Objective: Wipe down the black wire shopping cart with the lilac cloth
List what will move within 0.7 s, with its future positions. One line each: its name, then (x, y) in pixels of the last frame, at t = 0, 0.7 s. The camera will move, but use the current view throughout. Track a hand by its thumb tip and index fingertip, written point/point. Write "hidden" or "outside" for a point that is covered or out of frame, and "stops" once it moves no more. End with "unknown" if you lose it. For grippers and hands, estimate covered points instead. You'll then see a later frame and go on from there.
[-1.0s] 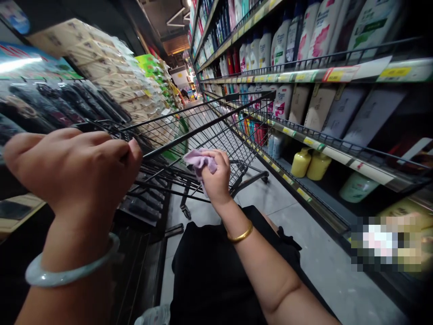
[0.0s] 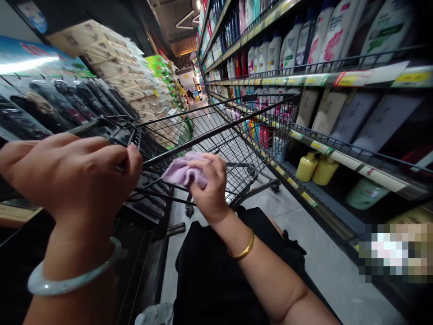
lilac cloth: (184, 172) (169, 181)
right hand: (188, 176)/(184, 168) (179, 182)/(170, 175)

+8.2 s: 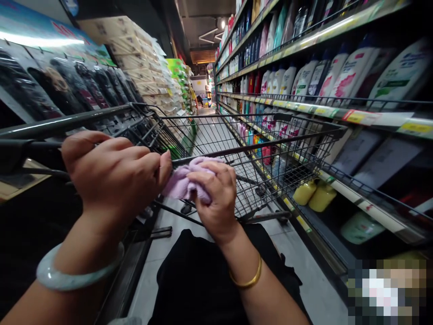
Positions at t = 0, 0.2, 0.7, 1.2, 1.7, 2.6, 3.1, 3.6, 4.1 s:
black wire shopping cart: hidden (215, 162) (218, 162) (221, 159) (222, 159) (219, 158) (224, 158) stops
lilac cloth: (189, 181) (238, 164) (244, 162) (223, 165) (226, 167) (212, 172) (207, 174) (205, 175) (202, 178)
right hand: (202, 181)/(193, 175) (235, 168)/(232, 160) (238, 165)/(236, 158) (225, 172)/(220, 164) (230, 170)/(226, 164) (218, 175)/(211, 170) (216, 176)/(209, 170) (215, 175)/(208, 170) (209, 179)/(202, 174)

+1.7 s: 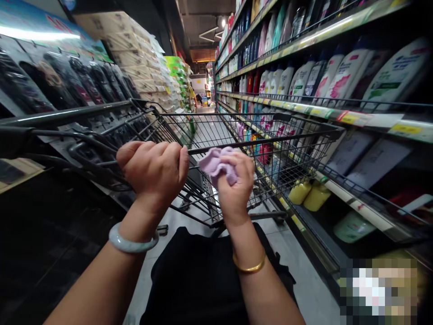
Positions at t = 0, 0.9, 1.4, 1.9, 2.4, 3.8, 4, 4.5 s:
lilac cloth: (219, 165) (206, 171) (201, 172) (198, 173) (195, 176) (197, 174) (243, 161) (240, 158)
left hand: (186, 151)/(176, 167) (183, 148)/(175, 160) (182, 145)/(173, 160) (182, 148)/(173, 162) (181, 148)/(171, 163) (163, 148)/(156, 164) stops
right hand: (223, 169)/(219, 162) (211, 174)/(204, 168) (209, 175)/(202, 169) (208, 174)/(202, 168) (202, 177)/(196, 172) (210, 174)/(203, 170) (241, 165)/(238, 158) (241, 163)/(237, 156)

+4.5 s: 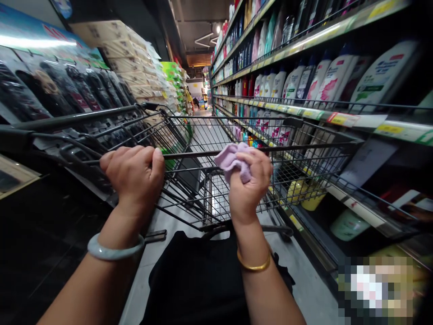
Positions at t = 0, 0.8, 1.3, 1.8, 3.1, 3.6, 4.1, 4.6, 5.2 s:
lilac cloth: (233, 161) (241, 163) (251, 161) (255, 161) (230, 166) (248, 166) (243, 165) (248, 165) (250, 166)
left hand: (160, 150)/(154, 168) (201, 156)/(196, 158) (196, 158)/(194, 160) (195, 157)/(193, 161) (194, 157)/(191, 161) (192, 158)/(189, 162) (189, 158)/(187, 161) (187, 159)/(185, 161) (181, 160)/(181, 162)
right hand: (235, 165)/(230, 159) (241, 165)/(238, 159) (251, 164)/(247, 157) (256, 164)/(255, 156) (238, 168)/(230, 167) (253, 165)/(247, 166) (250, 168)/(244, 166) (252, 169)/(246, 165) (255, 169)/(248, 164)

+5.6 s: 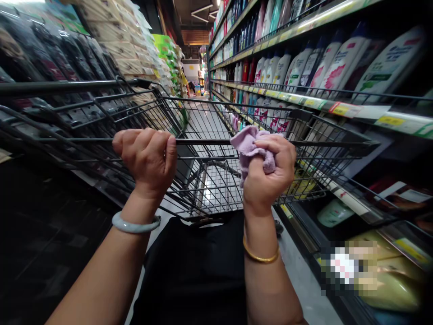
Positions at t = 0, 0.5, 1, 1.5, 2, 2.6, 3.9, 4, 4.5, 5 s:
black wire shopping cart: (204, 152) (205, 153) (205, 153) (210, 153) (210, 153) (210, 153) (227, 147) (226, 146) (222, 147) (221, 148)
lilac cloth: (252, 151) (259, 149) (256, 146) (250, 147) (246, 147) (278, 147) (293, 140) (274, 141) (277, 144) (285, 145)
left hand: (173, 142)/(174, 145) (173, 142)/(173, 147) (172, 141)/(173, 148) (218, 143)/(216, 143) (216, 145)/(211, 145) (216, 145)/(211, 145) (254, 147)/(246, 144) (252, 147)/(243, 145) (239, 143)/(234, 150) (234, 140)/(224, 149)
right hand: (254, 153)/(248, 148) (261, 152)/(257, 146) (262, 149)/(257, 145) (261, 147)/(256, 145) (259, 151)/(254, 146) (281, 148)/(276, 143) (296, 144)/(290, 139) (285, 143)/(278, 141) (289, 146)/(283, 143) (294, 149)/(289, 146)

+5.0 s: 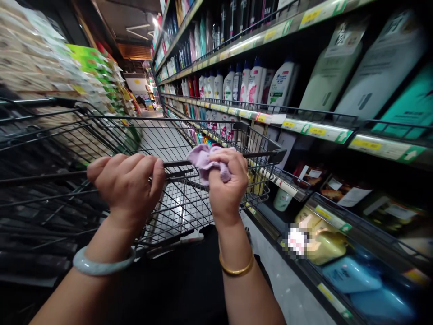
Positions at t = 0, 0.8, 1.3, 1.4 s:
black wire shopping cart: (149, 176) (147, 166) stops
lilac cloth: (207, 162) (226, 162) (229, 160) (243, 161)
left hand: (161, 166)/(155, 176) (205, 156)/(196, 169) (193, 156)/(185, 169) (192, 156)/(184, 169)
right hand: (217, 164)/(209, 163) (233, 166)/(226, 163) (240, 163)/(232, 161) (249, 162)/(243, 160)

